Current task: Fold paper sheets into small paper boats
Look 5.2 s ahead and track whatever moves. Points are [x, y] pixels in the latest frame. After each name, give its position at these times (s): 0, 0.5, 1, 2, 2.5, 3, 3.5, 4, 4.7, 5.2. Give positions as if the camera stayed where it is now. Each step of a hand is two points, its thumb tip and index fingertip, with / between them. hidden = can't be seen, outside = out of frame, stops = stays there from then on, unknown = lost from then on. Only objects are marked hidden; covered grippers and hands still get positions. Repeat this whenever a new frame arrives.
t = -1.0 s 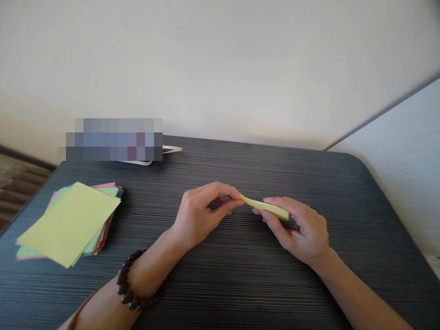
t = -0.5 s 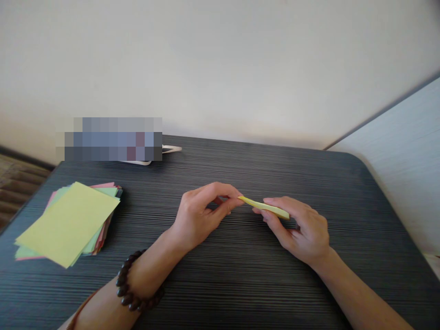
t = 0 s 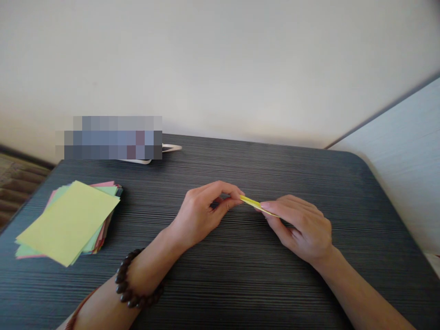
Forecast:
small folded yellow paper: [258, 206] [259, 207] [259, 207] [263, 198] [257, 194] [253, 195] [253, 196] [250, 196] [251, 227] [247, 225]
left hand: [238, 203]/[239, 202] [241, 203]/[238, 201] [241, 202]/[236, 195] [234, 202]/[241, 201] [225, 191]/[228, 194] [228, 193]/[228, 195] [233, 189]/[230, 190] [233, 187]/[228, 189] [241, 197]/[241, 196] [243, 199]/[243, 199]
right hand: [268, 215]/[262, 208] [266, 216]/[261, 207] [265, 215]/[260, 206] [267, 207]/[264, 184] [268, 207]/[276, 189] [279, 198]/[279, 198] [277, 195]/[277, 202] [275, 197]/[275, 203] [260, 229]/[259, 231] [253, 233]/[252, 233]

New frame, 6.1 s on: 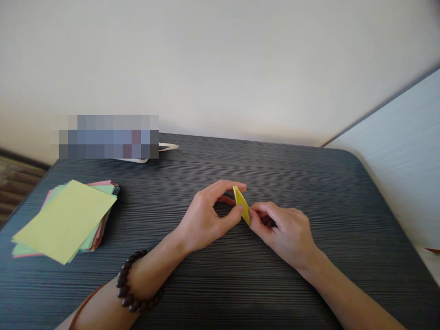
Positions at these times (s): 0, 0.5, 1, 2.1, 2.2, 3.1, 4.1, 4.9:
left hand: [242, 207]/[248, 190] [233, 204]/[250, 190] [232, 210]/[244, 202] [233, 205]/[241, 198] [232, 204]/[241, 198] [231, 201]/[238, 193] [240, 206]/[233, 198] [241, 208]/[239, 198]
right hand: [253, 213]/[252, 216] [251, 209]/[253, 204] [258, 208]/[246, 204] [255, 210]/[243, 204] [254, 210]/[243, 204] [255, 206]/[244, 196] [250, 203]/[244, 197] [251, 203]/[241, 190]

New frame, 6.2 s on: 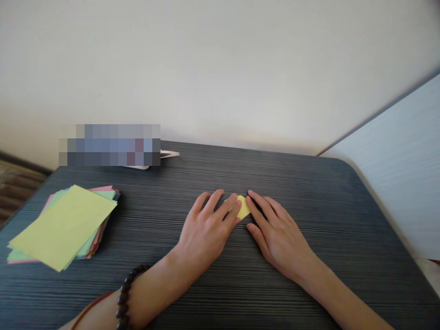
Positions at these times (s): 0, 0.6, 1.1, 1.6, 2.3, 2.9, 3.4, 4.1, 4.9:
small folded yellow paper: [241, 207] [241, 204] [240, 205] [241, 209] [240, 210] [241, 213] [241, 216] stops
left hand: [237, 218]/[243, 206] [232, 220]/[240, 204] [233, 221]/[238, 204] [233, 217]/[236, 210] [234, 219]/[241, 213] [235, 214]/[236, 214] [233, 211]/[235, 213] [234, 211]/[228, 213] [235, 212]/[227, 215]
right hand: [249, 225]/[246, 201] [254, 222]/[249, 200] [254, 217]/[248, 199] [252, 220]/[246, 201] [251, 217]/[243, 212] [251, 214]/[249, 213] [252, 212]/[250, 212] [250, 211]/[254, 215] [248, 209]/[255, 215]

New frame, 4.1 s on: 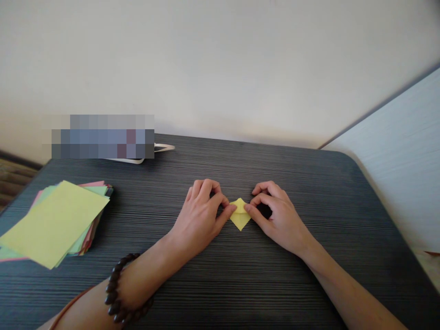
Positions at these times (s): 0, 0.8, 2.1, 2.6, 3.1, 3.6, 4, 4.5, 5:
left hand: [232, 206]/[226, 208] [232, 207]/[224, 210] [226, 204]/[235, 204] [230, 207]/[235, 204] [231, 209]/[238, 202] [231, 209]/[237, 200] [231, 210]/[238, 199] [236, 210]/[237, 198] [235, 208]/[237, 202]
right hand: [248, 206]/[252, 210] [247, 204]/[254, 210] [250, 208]/[241, 205] [250, 209]/[240, 203] [251, 210]/[240, 201] [252, 210]/[243, 205] [252, 212]/[245, 208] [252, 215]/[241, 201] [248, 209]/[249, 217]

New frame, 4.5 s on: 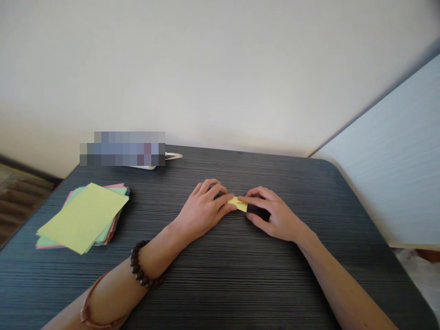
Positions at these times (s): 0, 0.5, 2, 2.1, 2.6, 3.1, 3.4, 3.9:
small folded yellow paper: [238, 204] [238, 206] [235, 217] stops
left hand: [235, 207]/[236, 198] [234, 206]/[235, 201] [230, 213]/[234, 214] [229, 214]/[234, 215] [229, 219]/[231, 218] [216, 227]/[236, 224] [215, 228]/[237, 222] [213, 229]/[235, 222]
right hand: [249, 212]/[239, 201] [245, 207]/[246, 214] [249, 217]/[237, 216] [249, 218]/[237, 217] [246, 219]/[238, 216] [252, 227]/[242, 215] [249, 224]/[237, 212] [265, 226]/[246, 212]

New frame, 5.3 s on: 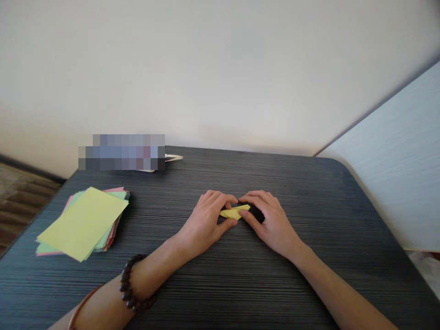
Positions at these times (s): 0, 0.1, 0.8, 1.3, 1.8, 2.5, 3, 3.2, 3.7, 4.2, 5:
small folded yellow paper: [234, 213] [235, 213] [236, 215] [238, 217] [240, 213] [233, 214] [234, 212] [235, 208] [237, 209] [231, 200] [237, 204]
left hand: [234, 219]/[237, 205] [233, 216]/[237, 205] [236, 213]/[238, 214] [234, 210]/[239, 205] [234, 212]/[235, 205] [235, 210]/[237, 200] [236, 211]/[236, 202] [232, 206]/[233, 196] [232, 203]/[232, 199] [234, 207]/[237, 200] [236, 214]/[239, 200]
right hand: [244, 211]/[240, 204] [243, 213]/[239, 211] [244, 217]/[239, 219] [246, 211]/[244, 222] [250, 210]/[246, 210] [240, 221]/[240, 216] [239, 220]/[241, 213] [239, 219]/[240, 208] [243, 216]/[245, 220] [245, 219]/[238, 213] [244, 215]/[241, 210]

